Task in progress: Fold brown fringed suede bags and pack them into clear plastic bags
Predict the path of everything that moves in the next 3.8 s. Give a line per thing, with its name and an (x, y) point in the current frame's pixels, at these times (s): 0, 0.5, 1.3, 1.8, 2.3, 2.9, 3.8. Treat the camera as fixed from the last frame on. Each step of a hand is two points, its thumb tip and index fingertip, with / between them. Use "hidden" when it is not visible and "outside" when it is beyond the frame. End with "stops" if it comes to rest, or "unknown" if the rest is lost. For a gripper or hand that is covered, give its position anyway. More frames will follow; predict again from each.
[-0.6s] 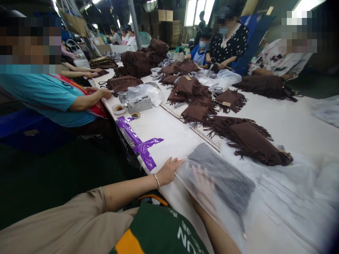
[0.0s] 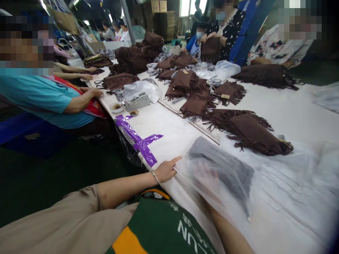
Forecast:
clear plastic bag holding a folded suede bag: (219, 175) (220, 174) (219, 174) (221, 175) (235, 189) (232, 182) hidden
left hand: (174, 169)/(182, 156) (177, 174)/(191, 176) (178, 176)/(191, 175) (178, 178)/(192, 178) (184, 194)/(200, 192) (202, 187)/(202, 189) unknown
right hand: (202, 175)/(197, 164) (212, 209)/(204, 196) (233, 237)/(232, 221) (246, 248)/(234, 224) (244, 250)/(245, 226) (236, 206)/(232, 192) outside

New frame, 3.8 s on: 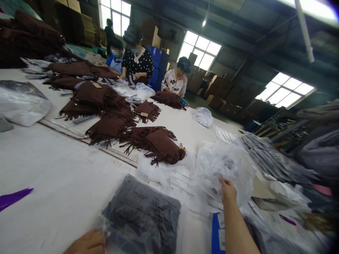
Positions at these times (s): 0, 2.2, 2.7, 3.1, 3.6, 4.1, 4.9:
clear plastic bag holding a folded suede bag: hidden (131, 230) outside outside (139, 245) (140, 242) (142, 242)
small plastic-wrapped strap: hidden hidden outside outside (144, 226) (146, 232) (146, 232)

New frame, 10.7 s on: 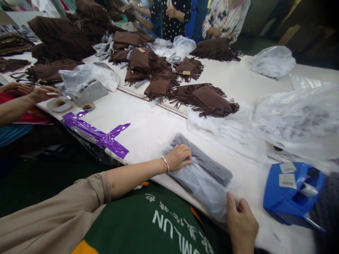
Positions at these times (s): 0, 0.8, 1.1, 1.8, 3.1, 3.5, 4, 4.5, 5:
clear plastic bag holding a folded suede bag: (201, 173) (205, 172) (205, 171) (197, 169) (195, 173) (184, 172) (175, 175) (175, 175) (183, 174)
strip of clear tape: hidden (312, 220) (316, 223) (248, 191) (203, 159) (198, 163) (199, 172) (187, 175) (178, 150)
left hand: (194, 163)/(189, 160) (196, 162)/(191, 159) (196, 161)/(191, 160) (194, 162)/(190, 159) (192, 161)/(189, 160) (192, 158)/(192, 156) (200, 178)/(204, 172) (185, 173)/(189, 173) (174, 149)/(169, 149)
right hand: (227, 197)/(230, 207) (327, 231)/(314, 222) (333, 232)/(325, 224) (244, 197)/(263, 181) (210, 163)/(217, 162) (222, 168)/(220, 156) (211, 174)/(212, 163) (190, 174)/(185, 173) (177, 152)/(184, 157)

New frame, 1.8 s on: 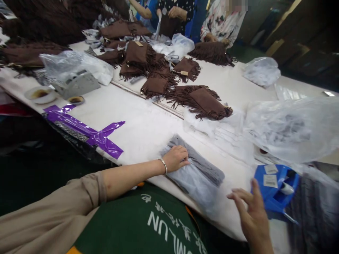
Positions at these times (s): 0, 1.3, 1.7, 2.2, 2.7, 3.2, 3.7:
clear plastic bag holding a folded suede bag: (195, 173) (192, 176) (183, 176) (180, 183) (180, 183) (182, 178) (184, 173)
strip of clear tape: (238, 192) (198, 161) (196, 167) (197, 176) (186, 179) (174, 153) (177, 151)
left hand: (190, 165)/(186, 161) (188, 164)/(185, 162) (188, 161)/(189, 159) (198, 183)/(202, 176) (184, 177)/(187, 177) (170, 151)/(165, 151) (170, 152)/(164, 152)
right hand: (235, 198)/(251, 183) (204, 166)/(211, 165) (219, 172)/(217, 161) (208, 178)/(208, 167) (188, 177)/(183, 177) (175, 155)/(181, 160) (185, 151)/(192, 150)

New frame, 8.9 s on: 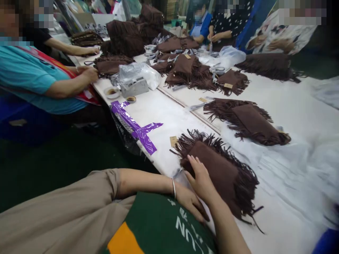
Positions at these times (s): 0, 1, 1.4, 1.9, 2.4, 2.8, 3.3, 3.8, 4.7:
brown fringed suede bag with tag: (220, 176) (225, 193) (224, 197) (225, 194) (224, 193) (226, 192) (225, 193) (221, 188) (224, 195)
left hand: (200, 222)/(206, 226) (192, 190)/(200, 187) (177, 180)/(184, 183) (182, 165)/(183, 164) (179, 162)/(182, 158) (178, 150)/(179, 149) (173, 146)/(174, 147) (189, 145)/(199, 145) (155, 183)/(158, 181)

